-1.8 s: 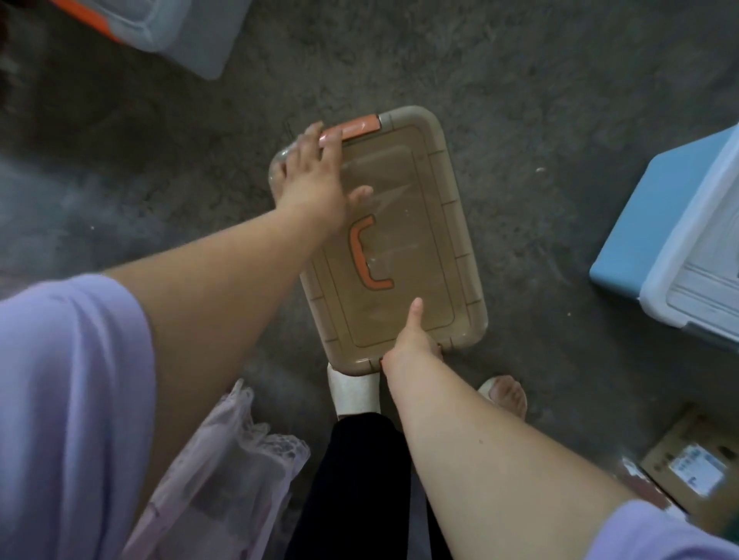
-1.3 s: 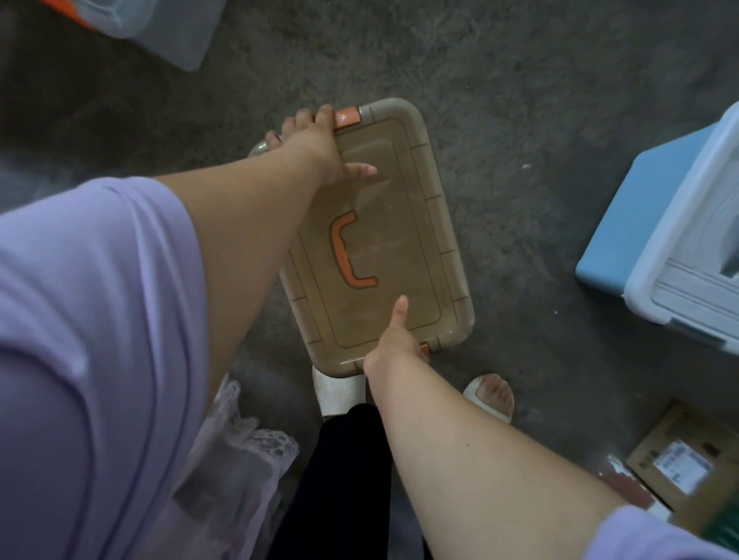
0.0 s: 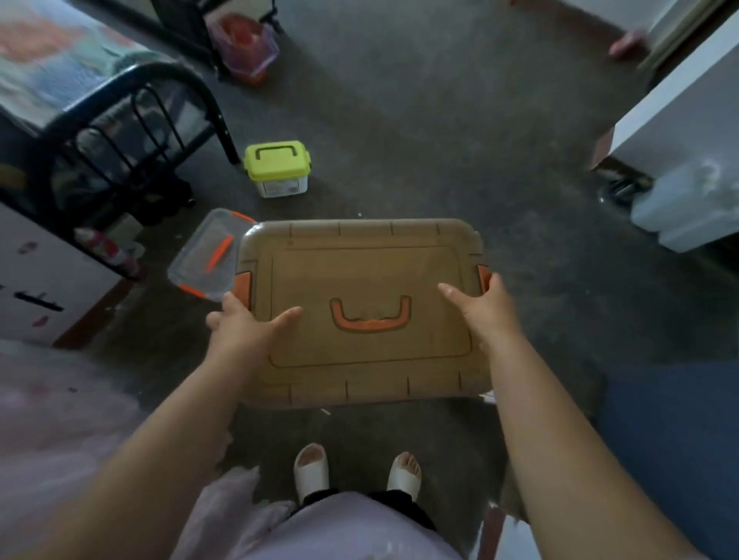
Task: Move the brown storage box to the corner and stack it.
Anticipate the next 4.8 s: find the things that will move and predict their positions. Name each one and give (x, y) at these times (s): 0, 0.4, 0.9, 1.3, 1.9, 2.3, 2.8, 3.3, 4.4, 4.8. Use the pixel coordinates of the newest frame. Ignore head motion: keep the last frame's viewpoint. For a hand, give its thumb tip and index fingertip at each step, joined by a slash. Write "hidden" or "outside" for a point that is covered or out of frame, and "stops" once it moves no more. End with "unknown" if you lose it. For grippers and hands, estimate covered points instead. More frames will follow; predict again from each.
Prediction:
brown storage box with orange handle: (364, 312) (391, 253) (493, 85) outside outside outside outside outside outside outside
left hand: (297, 306)/(235, 291) (304, 231)/(243, 223) (406, 54)/(361, 73) outside outside outside outside outside outside outside
right hand: (438, 279)/(486, 268) (482, 222)/(521, 211) (572, 71)/(588, 70) outside outside outside outside outside outside outside

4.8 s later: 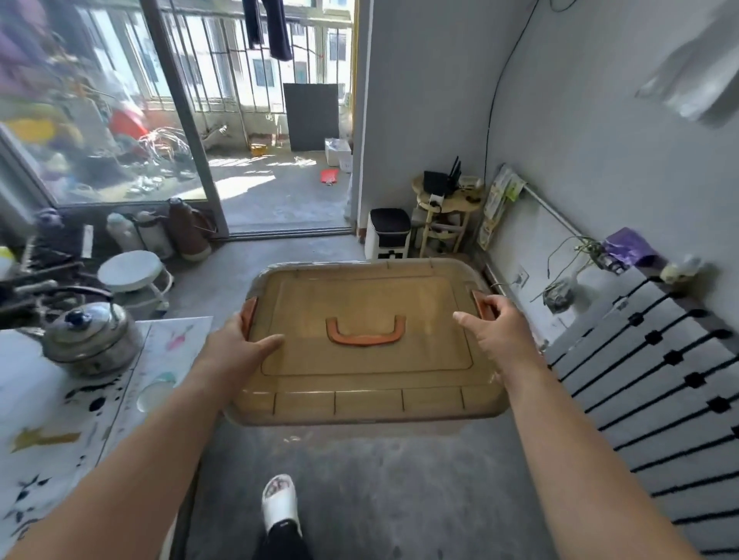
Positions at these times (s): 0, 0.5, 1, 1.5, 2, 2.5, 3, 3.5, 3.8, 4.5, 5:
brown storage box with orange handle: (366, 339) (372, 254) (430, 222) (474, 233) (483, 265) (486, 291) (471, 300) (464, 298) stops
left hand: (286, 332)/(254, 312) (317, 182)/(302, 178) (399, 143)/(388, 138) (450, 144)/(446, 141) (469, 173)/(467, 172) (472, 215)/(472, 215) (462, 233)/(462, 229) (454, 234)/(454, 228) (454, 235)/(454, 227) (462, 213)/(465, 213) (472, 177)/(481, 181)
right hand: (455, 309)/(478, 293) (419, 196)/(440, 195) (479, 160)/(495, 165) (506, 165)/(521, 172) (501, 197)/(516, 210) (499, 246)/(508, 256) (487, 264)/(498, 273) (476, 265)/(490, 268) (472, 263)/(488, 269) (472, 231)/(479, 238) (478, 197)/(489, 205)

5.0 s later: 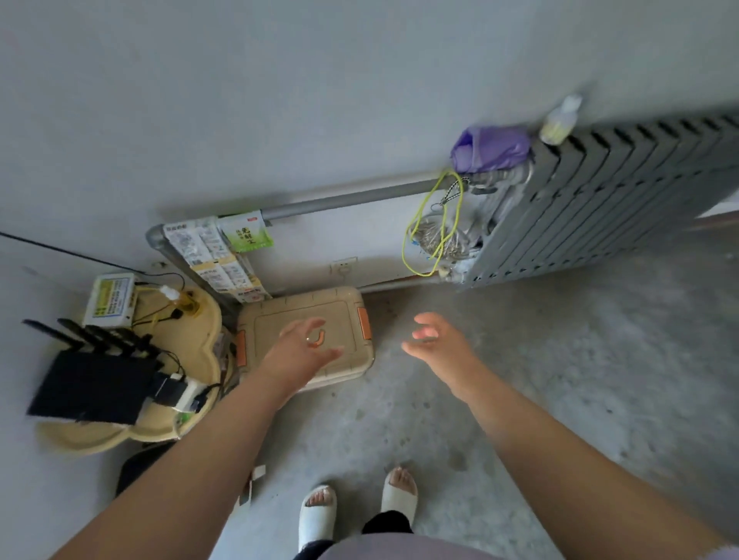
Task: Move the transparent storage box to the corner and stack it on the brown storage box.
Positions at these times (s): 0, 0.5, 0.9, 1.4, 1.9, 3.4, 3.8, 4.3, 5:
left hand: (345, 348)/(328, 320) (486, 377)/(486, 337) outside outside outside outside unknown
right hand: (401, 344)/(411, 320) (627, 460)/(647, 440) outside outside outside outside unknown

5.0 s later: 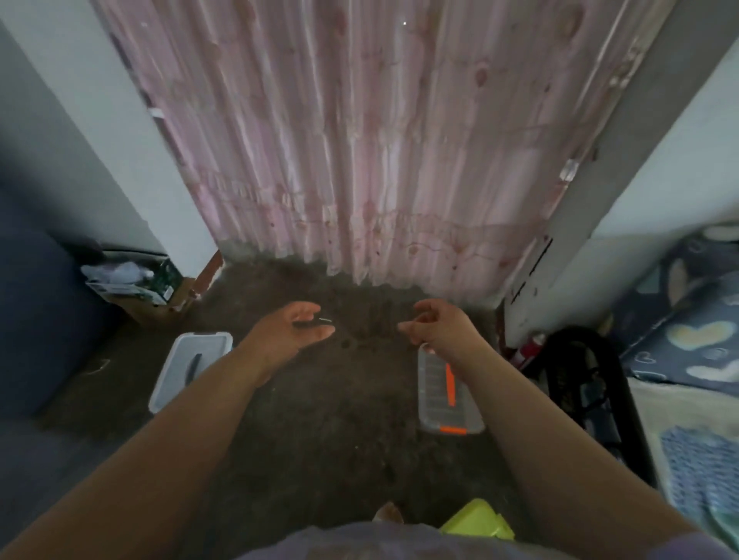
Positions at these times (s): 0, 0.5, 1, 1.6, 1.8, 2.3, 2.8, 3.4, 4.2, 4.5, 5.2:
transparent storage box with orange handle: (449, 390) (449, 390) (449, 390) (449, 390) (449, 390) (448, 387) (444, 391) (489, 364) (590, 343) (601, 395) outside
left hand: (333, 325)/(322, 304) (411, 224)/(407, 217) (472, 238)/(477, 235) (497, 304)/(498, 302) (486, 326)/(488, 321) (453, 354)/(454, 339) (453, 360)/(450, 349) (496, 322)/(492, 308) (603, 274)/(624, 262) (636, 314)/(689, 311) outside
right hand: (395, 325)/(411, 309) (452, 241)/(469, 240) (501, 259)/(520, 271) (519, 335)/(531, 351) (500, 364)/(511, 383) (459, 402)/(469, 427) (459, 409)/(469, 433) (516, 382)/(540, 414) (613, 365)/(645, 408) (599, 420)/(613, 464) unknown

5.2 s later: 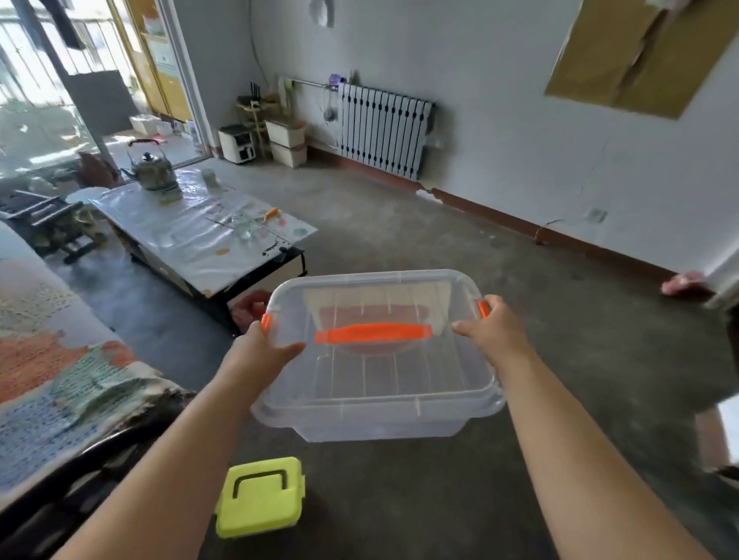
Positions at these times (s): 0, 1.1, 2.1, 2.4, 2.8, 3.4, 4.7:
transparent storage box with orange handle: (375, 350) (407, 183) (366, 104) (351, 94) (321, 86) (274, 73) (244, 57)
left hand: (302, 343)/(272, 333) (370, 177)/(353, 177) (341, 103)/(329, 106) (329, 94)/(320, 98) (303, 86)/(292, 90) (254, 74)/(249, 77) (230, 56)/(226, 59)
right hand: (450, 323)/(474, 302) (448, 172)/(457, 168) (388, 95)/(393, 94) (367, 83)/(372, 83) (334, 75)/(336, 75) (288, 64)/(292, 65) (262, 56)/(267, 57)

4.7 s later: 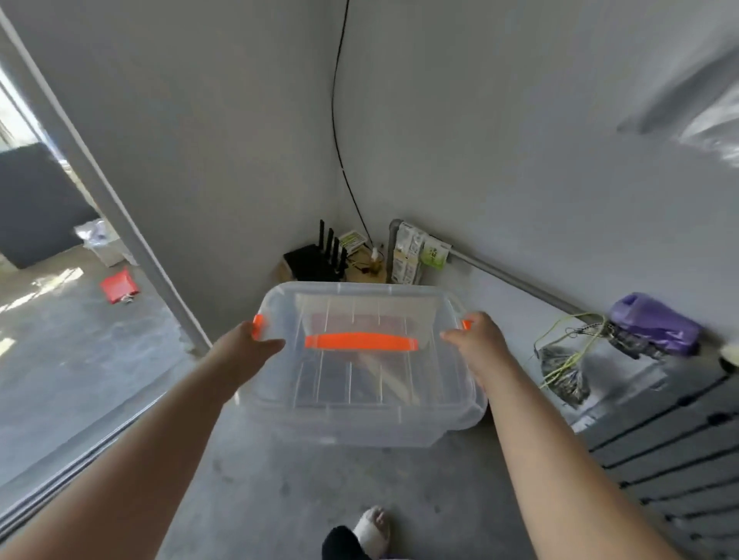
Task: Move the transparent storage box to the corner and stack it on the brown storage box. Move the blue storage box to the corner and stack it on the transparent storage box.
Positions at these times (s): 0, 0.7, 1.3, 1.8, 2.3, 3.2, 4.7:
transparent storage box with orange handle: (361, 357) (415, 272) (416, 284) (413, 296) (411, 293) (421, 272) hidden
left hand: (284, 342)/(267, 334) (375, 256)/(370, 257) (391, 272)/(389, 271) (385, 287)/(385, 284) (382, 293)/(382, 286) (491, 321)/(503, 322) unknown
right hand: (441, 331)/(457, 319) (470, 293)/(480, 290) (458, 309)/(470, 310) (451, 328)/(464, 328) (440, 331)/(449, 320) (530, 390)/(553, 396) unknown

